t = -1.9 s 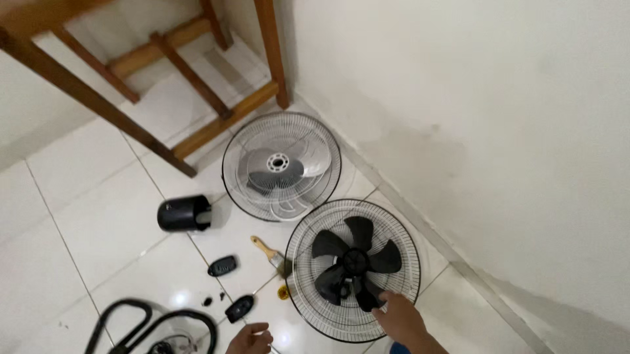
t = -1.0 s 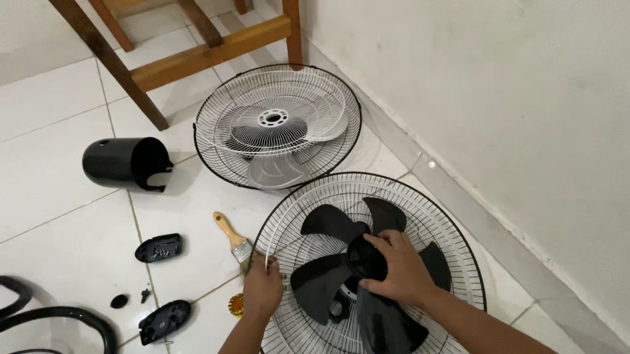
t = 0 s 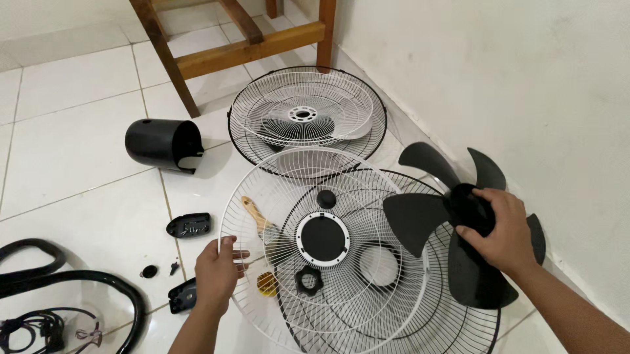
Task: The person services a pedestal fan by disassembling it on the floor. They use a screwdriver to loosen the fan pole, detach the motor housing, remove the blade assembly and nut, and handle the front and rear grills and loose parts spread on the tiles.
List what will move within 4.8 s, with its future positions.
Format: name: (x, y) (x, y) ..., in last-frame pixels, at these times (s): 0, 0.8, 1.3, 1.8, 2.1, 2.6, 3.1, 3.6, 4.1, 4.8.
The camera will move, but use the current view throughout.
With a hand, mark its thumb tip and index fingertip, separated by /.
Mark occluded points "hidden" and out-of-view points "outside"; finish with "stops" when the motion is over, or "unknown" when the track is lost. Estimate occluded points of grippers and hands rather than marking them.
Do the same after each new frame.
black five-blade fan propeller: (471, 211) (480, 187) (433, 213) (367, 262) (352, 256) (340, 266) (342, 259) (328, 261) (340, 261) (340, 261)
white front grill with black centre disc: (323, 241) (377, 265) (358, 260) (372, 271) (358, 271) (348, 279) (337, 273) stops
small silver screw: hidden hidden hidden hidden hidden hidden hidden hidden (366, 244) (340, 248)
left hand: (229, 240)/(237, 241) (297, 254)/(301, 258) (279, 239)/(257, 227) (360, 313)/(353, 269) (342, 297)/(330, 258) (327, 291)/(315, 256) (364, 314)/(362, 272) (395, 353)/(373, 310) (356, 248)/(355, 233) (335, 247)/(343, 247)
right hand: (460, 230)/(477, 192) (466, 213)/(489, 170) (425, 237)/(438, 194) (425, 237)/(431, 221) (462, 262)/(444, 266) (427, 275)/(415, 279) (419, 297)/(417, 289) (425, 280)/(425, 279) (377, 243)/(370, 249) (368, 251)/(346, 256)

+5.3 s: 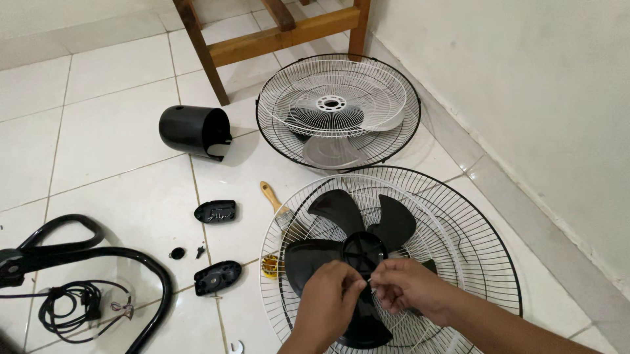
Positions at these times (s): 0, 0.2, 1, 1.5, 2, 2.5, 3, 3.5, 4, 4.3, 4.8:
small black knob: (177, 253) (177, 253) (177, 253) (177, 253) (201, 246) (226, 239) (303, 243) (335, 248) (330, 247) (258, 246) (210, 248)
left hand: (362, 284)/(355, 283) (345, 281)/(343, 282) (326, 274)/(324, 276) (226, 242)/(225, 243) (187, 257)/(178, 244) (218, 244)/(224, 224) (295, 250)/(303, 239) (307, 258)/(316, 240) (302, 267)/(305, 246) (201, 247)/(211, 249) (184, 251)/(188, 243)
right hand: (376, 273)/(377, 285) (383, 269)/(386, 279) (368, 259)/(363, 249) (384, 258)/(380, 244) (380, 254)/(379, 240) (367, 245)/(369, 236) (334, 263)/(329, 253) (337, 244)/(334, 249) (341, 239)/(325, 245) (260, 242)/(255, 248) (201, 252)/(210, 240)

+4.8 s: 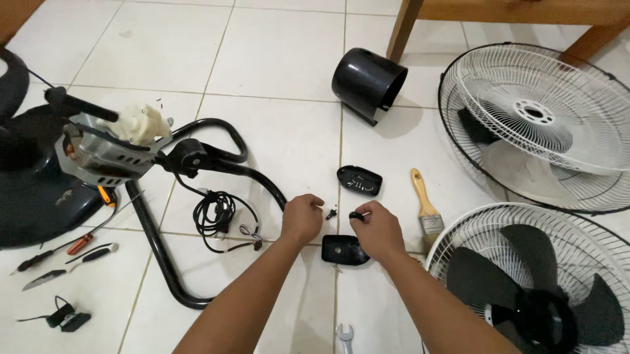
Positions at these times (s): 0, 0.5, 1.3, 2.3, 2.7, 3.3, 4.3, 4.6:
black five-blade fan propeller: (541, 317) (541, 317) (541, 317) (538, 294) (521, 274) outside (447, 231) (462, 265)
small black knob: (356, 215) (342, 212) hidden (348, 204) stops
left hand: (322, 204)/(324, 197) (326, 212)/(332, 201) (404, 234)/(402, 221) (534, 292)/(484, 265) (501, 261)/(471, 250) (579, 279)/(579, 255) (435, 222)/(416, 224) (454, 257)/(433, 257)
right hand: (345, 215)/(355, 207) (346, 216)/(349, 205) (473, 256)/(480, 241) (572, 299)/(571, 284) (584, 298)/(586, 291) outside/(620, 232) (514, 342)/(529, 335) outside

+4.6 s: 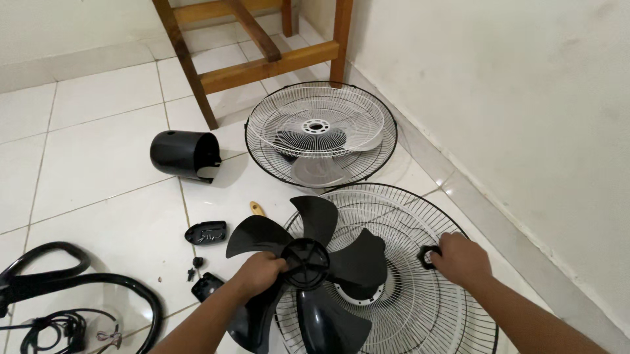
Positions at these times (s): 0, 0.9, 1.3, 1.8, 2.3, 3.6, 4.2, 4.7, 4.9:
black five-blade fan propeller: (305, 264) (287, 256) (279, 251) (275, 248) (284, 246) (335, 260) stops
white rear grill with perforated hub: (316, 126) (316, 126) (316, 126) (316, 126) (316, 126) (316, 126) (311, 141) (251, 129) (242, 130)
black lobed ring nut: (429, 257) (409, 260) (356, 250) (355, 254) (372, 245) (369, 244) (357, 241) hidden hidden
black round blade cap: (373, 246) (373, 246) (356, 241) (352, 244) (373, 229) (373, 229) (367, 221) hidden hidden
left hand: (289, 262)/(282, 269) (274, 261)/(260, 268) (268, 260)/(252, 262) (265, 258)/(244, 262) (277, 265)/(253, 272) (324, 212)/(319, 179) (301, 188)/(303, 184) (250, 225)/(250, 213) (224, 239)/(226, 218)
right hand: (432, 255)/(444, 255) (408, 262)/(417, 255) (364, 255)/(362, 246) (362, 258)/(356, 242) (376, 249)/(379, 229) (366, 248)/(369, 229) (358, 236)/(366, 221) (339, 184)/(320, 201) (321, 185)/(315, 200)

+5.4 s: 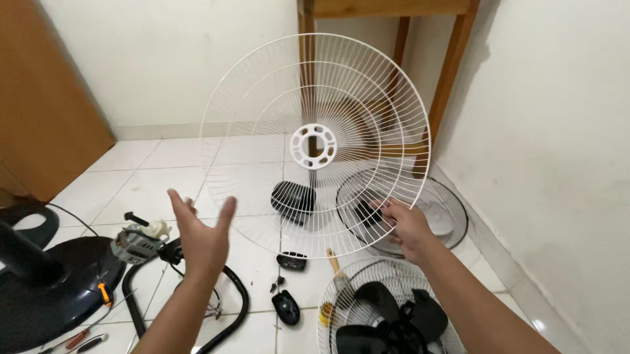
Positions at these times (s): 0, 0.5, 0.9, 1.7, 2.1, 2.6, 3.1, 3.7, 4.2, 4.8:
white rear grill with perforated hub: (313, 147) (247, 162) (276, 207) (299, 228) (297, 238) (287, 239) (268, 234) (215, 243) (207, 275) (217, 270)
black lobed ring nut: hidden hidden hidden (410, 315) (409, 315) (411, 300) (401, 309) (319, 289) (291, 301) (298, 286)
left hand: (234, 201)/(175, 189) (133, 217)/(159, 207) (141, 216)/(172, 214) (230, 231)/(241, 233) (222, 246)/(236, 248) (212, 244)/(226, 248) (193, 236)/(210, 240) (146, 242)/(155, 246) (148, 264)/(152, 268) (159, 257)/(167, 262)
right hand: (386, 210)/(372, 206) (329, 192)/(330, 203) (356, 200)/(360, 221) (409, 325)/(416, 302) (401, 314)/(417, 308) (406, 293)/(414, 289) (388, 301)/(387, 311) (312, 280)/(307, 291) (282, 294)/(281, 300) (293, 278)/(286, 277)

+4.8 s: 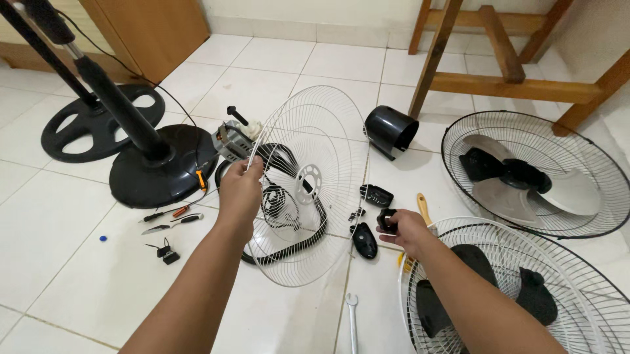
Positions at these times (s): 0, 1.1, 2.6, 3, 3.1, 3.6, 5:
white rear grill with perforated hub: (308, 184) (401, 178) (218, 116) outside outside outside outside
black lobed ring nut: (388, 222) (535, 230) hidden hidden outside hidden hidden
left hand: (260, 157)/(265, 164) (303, 125)/(320, 135) (54, 148)/(64, 168) outside unknown
right hand: (385, 213)/(376, 209) (507, 194)/(505, 191) unknown

